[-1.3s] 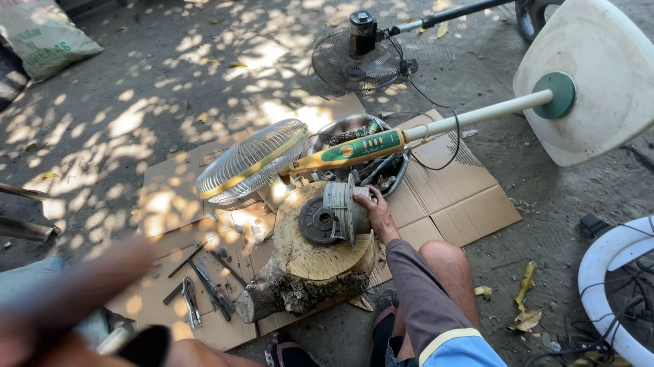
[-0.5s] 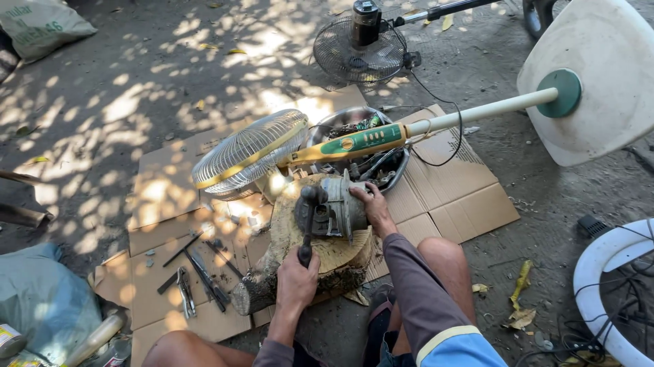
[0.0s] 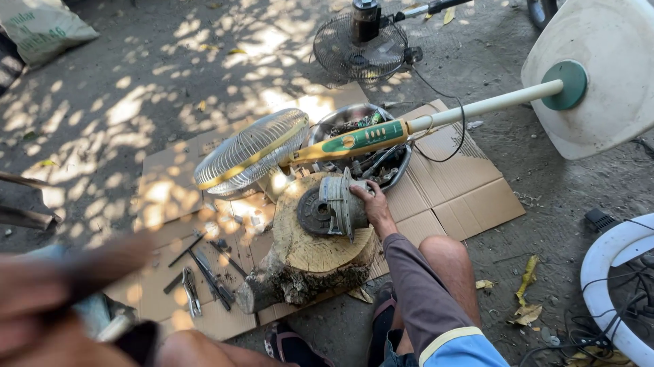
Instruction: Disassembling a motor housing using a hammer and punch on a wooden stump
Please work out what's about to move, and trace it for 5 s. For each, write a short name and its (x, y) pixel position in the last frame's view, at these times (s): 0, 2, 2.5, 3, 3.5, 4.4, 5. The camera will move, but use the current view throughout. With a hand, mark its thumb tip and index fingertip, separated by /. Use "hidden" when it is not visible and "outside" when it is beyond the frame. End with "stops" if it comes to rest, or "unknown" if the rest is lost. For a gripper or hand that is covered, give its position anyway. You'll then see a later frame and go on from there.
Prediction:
ball-peen hammer: (87, 280) (301, 212) (308, 186) (341, 160) (318, 180) (321, 210) (327, 235)
gray metal motor housing: (342, 205) (354, 189) (356, 199) (360, 195) (362, 194) (358, 197) (355, 195)
round black weight plate: (320, 212) (320, 212) (320, 212) (319, 156) (305, 173) (316, 212) (316, 212)
left hand: (45, 290)/(66, 312) (326, 249)/(313, 253) (319, 214)/(315, 221) (338, 180)/(330, 183) (325, 190)/(325, 201) (328, 232)/(323, 235) (334, 257)/(330, 261)
right hand: (350, 188)/(362, 180) (366, 175)/(378, 175) (370, 182)/(378, 183) (383, 187)/(379, 185) (387, 183)/(376, 186) (373, 178)/(371, 181) (369, 185)/(370, 176)

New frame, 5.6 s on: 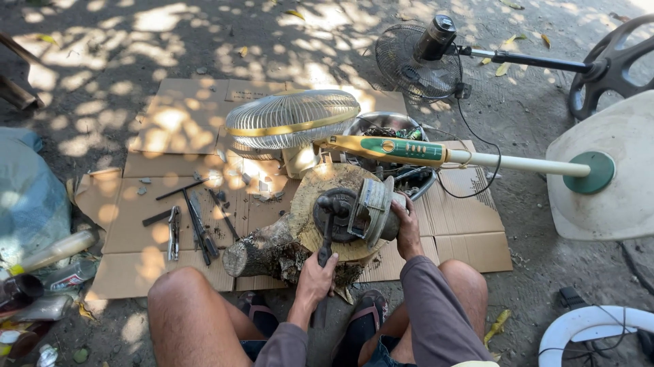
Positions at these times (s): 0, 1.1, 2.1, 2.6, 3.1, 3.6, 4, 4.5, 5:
ball-peen hammer: (328, 232) hidden (399, 255) (308, 253) (342, 258) (323, 241) (321, 218) (306, 228) (306, 228)
gray metal motor housing: (375, 211) (370, 216) (368, 213) (367, 214) (364, 206) (375, 216) (381, 212) (371, 212) (399, 216)
round black weight plate: (337, 214) (337, 214) (337, 214) (337, 214) (337, 214) (337, 214) (337, 214) (338, 227) (335, 217)
right hand: (395, 205)/(399, 191) (381, 203)/(388, 194) (385, 203)/(389, 192) (384, 203)/(390, 193) (378, 209)/(384, 197) (392, 210)/(396, 194) (404, 207)/(403, 191) (392, 203)/(394, 190) (429, 201)/(417, 204)

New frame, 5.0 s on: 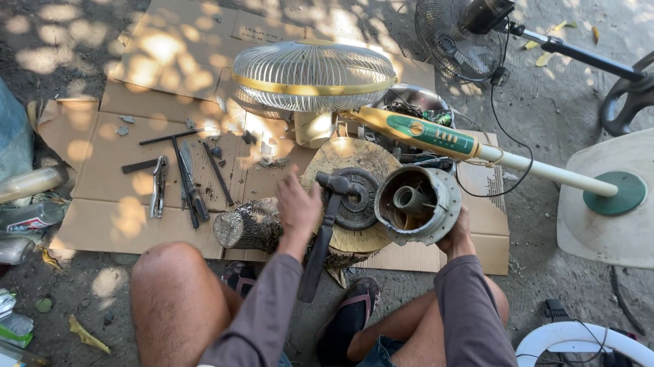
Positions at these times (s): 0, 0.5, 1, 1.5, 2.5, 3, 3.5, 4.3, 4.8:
ball-peen hammer: (327, 222) (327, 222) (327, 222) (327, 222) (379, 202) (225, 225) (355, 200) (330, 236) (372, 194)
gray metal motor housing: (417, 204) (417, 200) (406, 199) (406, 200) (393, 200) (389, 199) (400, 205) (395, 200) (397, 197)
left hand: (312, 181)/(295, 168) (393, 192)/(388, 189) (382, 173)/(384, 172) (299, 151)/(292, 152) (372, 227)/(369, 221) (316, 256)/(318, 252) (350, 216)/(344, 230) (367, 185)/(369, 174) (367, 214)/(364, 233)
right hand: (455, 196)/(440, 195) (452, 194)/(433, 192) (425, 190)/(427, 178) (434, 192)/(430, 180) (417, 194)/(419, 181) (409, 193)/(413, 181) (421, 192)/(422, 179) (416, 192)/(418, 179) (420, 187)/(422, 175)

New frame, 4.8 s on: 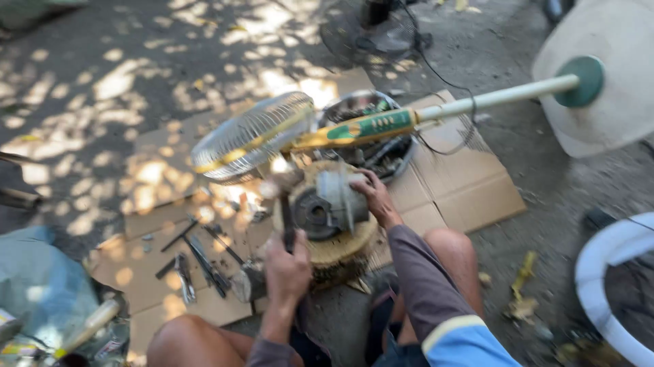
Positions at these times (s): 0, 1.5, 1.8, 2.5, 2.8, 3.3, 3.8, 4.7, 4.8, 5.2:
ball-peen hammer: (286, 214) (197, 273) (231, 228) (153, 279) (271, 236) (301, 213) (295, 217) (292, 215) (290, 218) (236, 194)
left hand: (300, 230)/(308, 247) (96, 282)/(92, 288) (245, 239)/(252, 240) (285, 238)/(282, 220) (289, 262)/(292, 274) (307, 228)/(313, 236) (310, 231)/(315, 241) (307, 236)/(314, 240) (303, 236)/(309, 236) (289, 200)/(290, 201)

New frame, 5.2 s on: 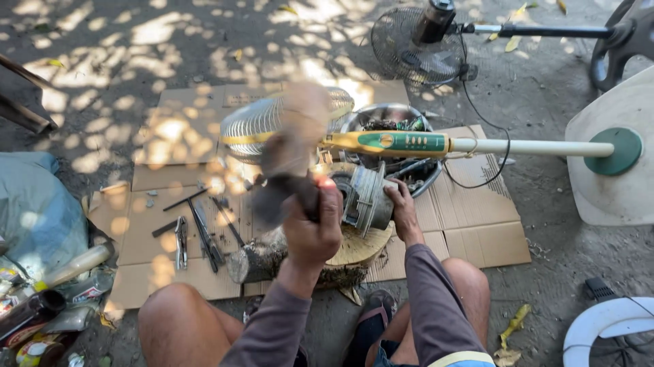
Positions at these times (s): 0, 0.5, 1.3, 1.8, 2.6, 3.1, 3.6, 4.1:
ball-peen hammer: (294, 173) (322, 213) (318, 207) (334, 171) (318, 207) (330, 230) (318, 236) (285, 225)
gray metal motor housing: (368, 200) (370, 199) (374, 197) (382, 194) (375, 202) (380, 203) (371, 199) (373, 203)
round black weight plate: (339, 196) (339, 196) (339, 196) (344, 185) (334, 209) stops
left hand: (337, 192)/(337, 193) (336, 239)/(342, 243) (326, 222)/(328, 234) (340, 190)/(329, 182) (331, 231)/(322, 223) (344, 268)/(337, 259) (332, 260)/(331, 256) (333, 244)/(326, 247)
right hand: (389, 189)/(387, 179) (387, 189)/(390, 180) (391, 187)/(398, 180) (405, 191)/(405, 180) (389, 194)/(397, 177) (395, 192)/(393, 180) stops

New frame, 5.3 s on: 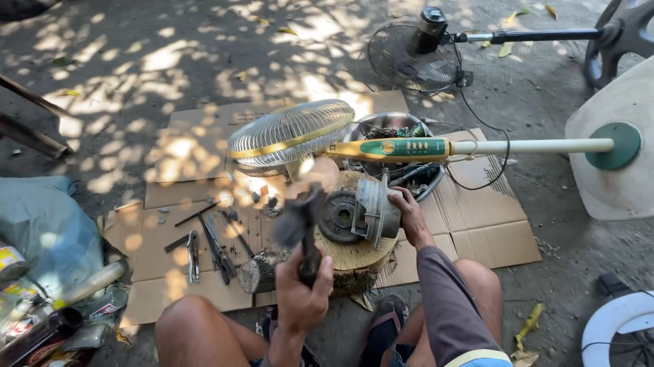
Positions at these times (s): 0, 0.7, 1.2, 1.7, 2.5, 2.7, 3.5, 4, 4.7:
ball-peen hammer: (307, 232) (321, 236) (327, 250) (339, 227) (355, 227) (355, 246) (297, 226) (359, 246) (321, 241)
left hand: (332, 262)/(329, 264) (338, 262)/(336, 269) (338, 270)/(337, 276) (345, 247)/(349, 243) (355, 253)/(354, 256) (358, 270)/(354, 270) (335, 238)/(334, 223) (357, 269)/(356, 270) (332, 264)/(332, 271)

